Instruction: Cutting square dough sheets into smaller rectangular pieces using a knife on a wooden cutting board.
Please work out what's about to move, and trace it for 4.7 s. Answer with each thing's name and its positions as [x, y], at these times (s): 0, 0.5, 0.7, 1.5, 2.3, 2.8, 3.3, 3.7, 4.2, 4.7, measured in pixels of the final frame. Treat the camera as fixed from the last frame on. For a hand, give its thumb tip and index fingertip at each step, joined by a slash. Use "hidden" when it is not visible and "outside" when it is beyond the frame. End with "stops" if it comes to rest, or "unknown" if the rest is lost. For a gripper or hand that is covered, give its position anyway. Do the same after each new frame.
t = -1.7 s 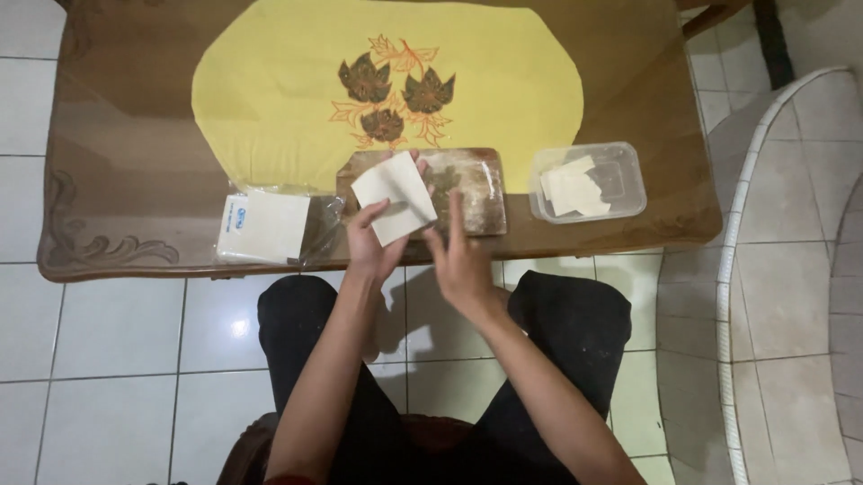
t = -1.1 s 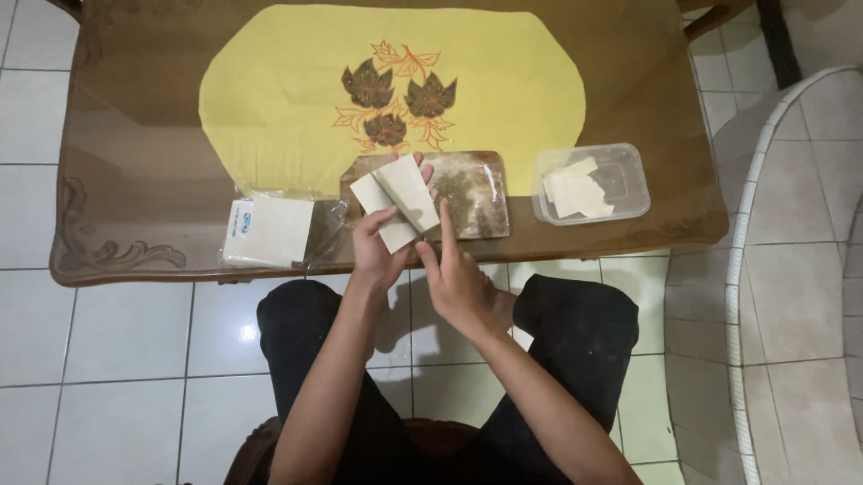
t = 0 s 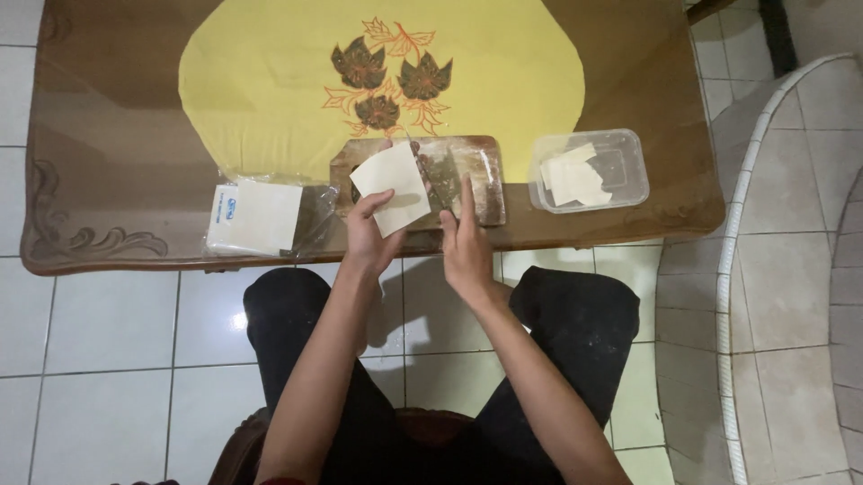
square pale dough sheet: [391, 189] [388, 185] [390, 186] [390, 187] [448, 207] [455, 200] [417, 184] [400, 180] [394, 178] [392, 175]
black-handled kitchen knife: [437, 197] [408, 200] [401, 202] [445, 200] [513, 132] [549, 137] [483, 145] [432, 191] [401, 205] [429, 184]
left hand: [397, 188]/[396, 163] [380, 203]/[380, 185] [403, 186]/[403, 163] [399, 174]/[392, 143] [414, 204]/[438, 178] [423, 211]/[453, 156] [411, 181]/[423, 170] [397, 188]/[407, 164] [396, 177]/[413, 149] [396, 177]/[407, 152]
right hand: [444, 214]/[465, 178] [421, 227]/[441, 188] [419, 233]/[435, 194] [446, 216]/[461, 186] [467, 190]/[519, 141] [484, 179]/[521, 148] [490, 178]/[511, 151] [447, 209]/[484, 171] [418, 220]/[444, 176] [445, 206]/[483, 174]

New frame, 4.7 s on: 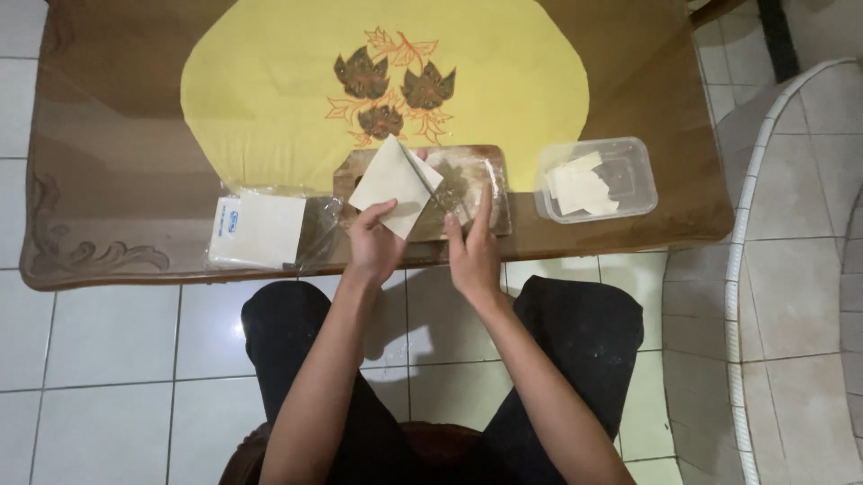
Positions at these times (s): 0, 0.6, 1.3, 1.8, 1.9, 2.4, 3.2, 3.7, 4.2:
black-handled kitchen knife: [433, 194] [448, 195] [449, 198] [451, 184] [441, 189] [445, 190] [445, 188] [458, 197] [432, 209]
left hand: [400, 188]/[410, 162] [405, 181]/[418, 165] [399, 186]/[420, 171] [383, 185]/[411, 168] [381, 187]/[409, 172] [380, 186]/[384, 149] [373, 177]/[405, 161] [383, 179]/[414, 162] [398, 184]/[420, 166]
right hand: [449, 217]/[488, 183] [455, 211]/[483, 186] [452, 216]/[478, 185] [466, 207]/[491, 175] [455, 213]/[478, 179] [455, 217]/[480, 183] [458, 219]/[482, 186] [472, 217]/[493, 188] [444, 220]/[469, 184]

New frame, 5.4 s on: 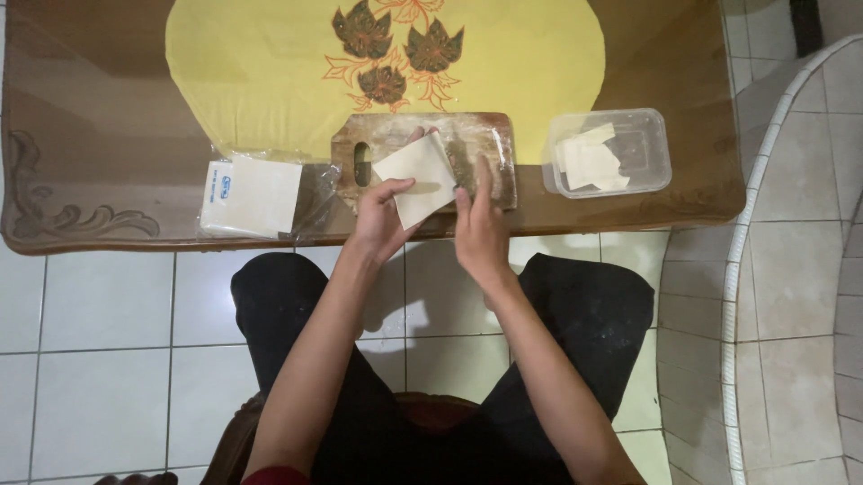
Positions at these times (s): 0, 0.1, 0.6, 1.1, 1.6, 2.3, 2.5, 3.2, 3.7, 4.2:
square pale dough sheet: [415, 181] [417, 181] [414, 178] [415, 179] [400, 182] [413, 170] [396, 172] [421, 181] stops
black-handled kitchen knife: [450, 172] [458, 170] [427, 178] [480, 155] [451, 153] [475, 155] [440, 161] [500, 148] stops
left hand: [414, 168]/[432, 153] [416, 161]/[435, 146] [414, 162]/[435, 148] [408, 160]/[420, 129] [355, 132]/[387, 108] [382, 155]/[398, 122] [373, 149]/[377, 110] [355, 139]/[383, 123] [369, 138]/[391, 146] [370, 141]/[390, 151]
right hand: [463, 187]/[479, 154] [467, 187]/[487, 154] [447, 194]/[465, 156] [446, 193]/[478, 168] [423, 209]/[467, 165] [428, 202]/[478, 168] [412, 215]/[468, 159] [446, 196]/[495, 163] [450, 199]/[486, 170] [446, 201]/[480, 176]

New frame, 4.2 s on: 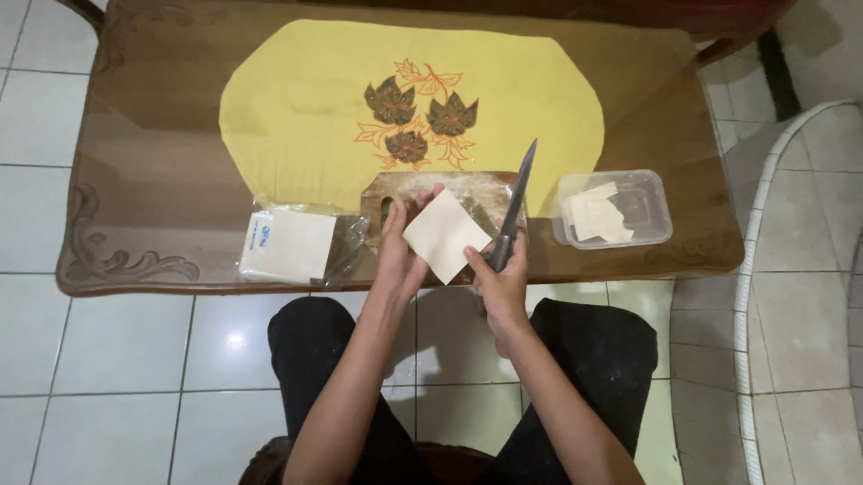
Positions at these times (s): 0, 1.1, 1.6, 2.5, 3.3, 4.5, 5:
square pale dough sheet: [446, 236] [457, 230] [463, 229] [464, 234] [458, 238] stops
black-handled kitchen knife: [515, 209] [525, 216] [461, 246] [459, 245] [459, 241] [484, 224] [474, 235]
left hand: [399, 197]/[417, 206] [439, 216]/[457, 208] [454, 244]/[465, 219] [461, 244]/[468, 204] [445, 255]/[456, 228] [447, 242]/[455, 210] [440, 243]/[450, 215]
right hand: [466, 251]/[497, 229] [475, 251]/[505, 232] [478, 254]/[501, 221] [475, 255]/[500, 218] [471, 248]/[507, 208] [496, 235]/[529, 204] [483, 243]/[522, 207]

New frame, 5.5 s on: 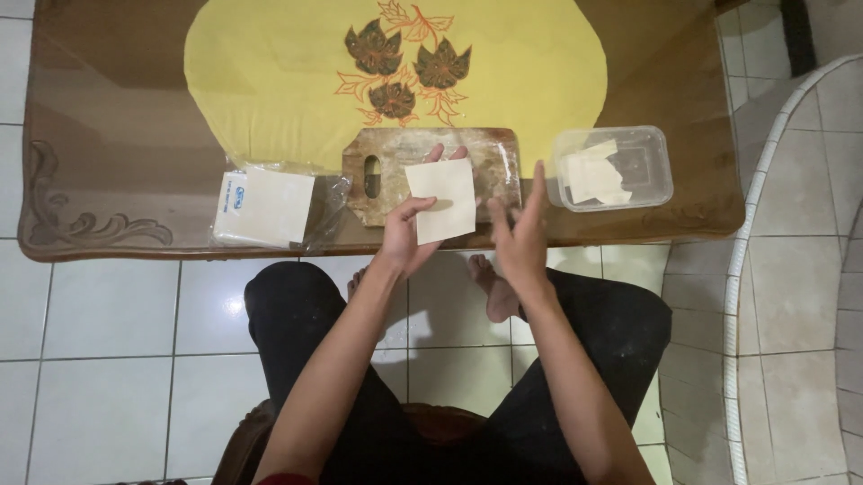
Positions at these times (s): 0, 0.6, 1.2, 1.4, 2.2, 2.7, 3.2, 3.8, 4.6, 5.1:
square pale dough sheet: [442, 201] [433, 193] [475, 179] [449, 172] [431, 184] [435, 185] [429, 186] [419, 182] stops
black-handled kitchen knife: [487, 187] [483, 179] [544, 149] [444, 191] [452, 199] [474, 184] [439, 199] [456, 197] [461, 194] [432, 200]
left hand: [435, 202]/[442, 145] [427, 196]/[433, 146] [439, 177]/[446, 159] [421, 163]/[457, 173] [422, 186]/[441, 143] [428, 187]/[442, 141] [423, 184]/[442, 146] [421, 175]/[430, 145] [417, 163]/[427, 132] [415, 187]/[425, 162]
right hand: [494, 194]/[540, 162] [493, 195]/[536, 159] [501, 180]/[554, 148] [435, 200]/[483, 137] [469, 210]/[512, 157] [489, 189]/[528, 147] [447, 214]/[482, 163] [452, 204]/[485, 158] [469, 209]/[489, 176] [447, 216]/[466, 175]

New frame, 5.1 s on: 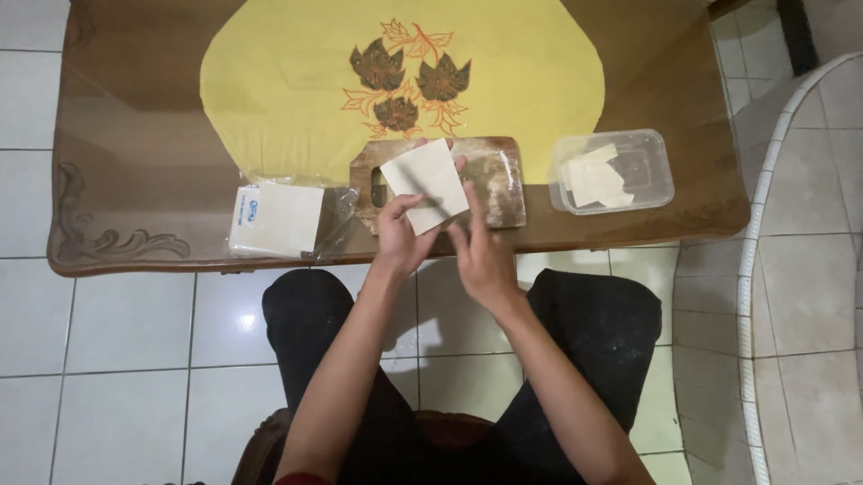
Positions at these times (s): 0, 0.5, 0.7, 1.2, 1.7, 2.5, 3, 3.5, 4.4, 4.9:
square pale dough sheet: [425, 186] [424, 186] [439, 187] [456, 193] [455, 190] [428, 181] [436, 186] [431, 181] [418, 183] [421, 185]
black-handled kitchen knife: [438, 209] [487, 170] [514, 151] [506, 153] [515, 145] [436, 200] [440, 196] [438, 197] [426, 191] [429, 184]
left hand: [422, 197]/[431, 173] [424, 191]/[435, 142] [438, 195]/[444, 164] [417, 173]/[446, 154] [431, 196]/[456, 170] [426, 170]/[439, 139] [438, 192]/[448, 173] [433, 175]/[442, 146] [416, 172]/[429, 144] [416, 178]/[428, 156]
right hand: [453, 224]/[470, 184] [494, 192]/[517, 161] [465, 198]/[489, 173] [479, 188]/[504, 152] [487, 198]/[494, 176] [444, 213]/[446, 236] [454, 210]/[461, 230] [455, 210]/[459, 237] [439, 203]/[455, 238] [442, 195]/[457, 234]

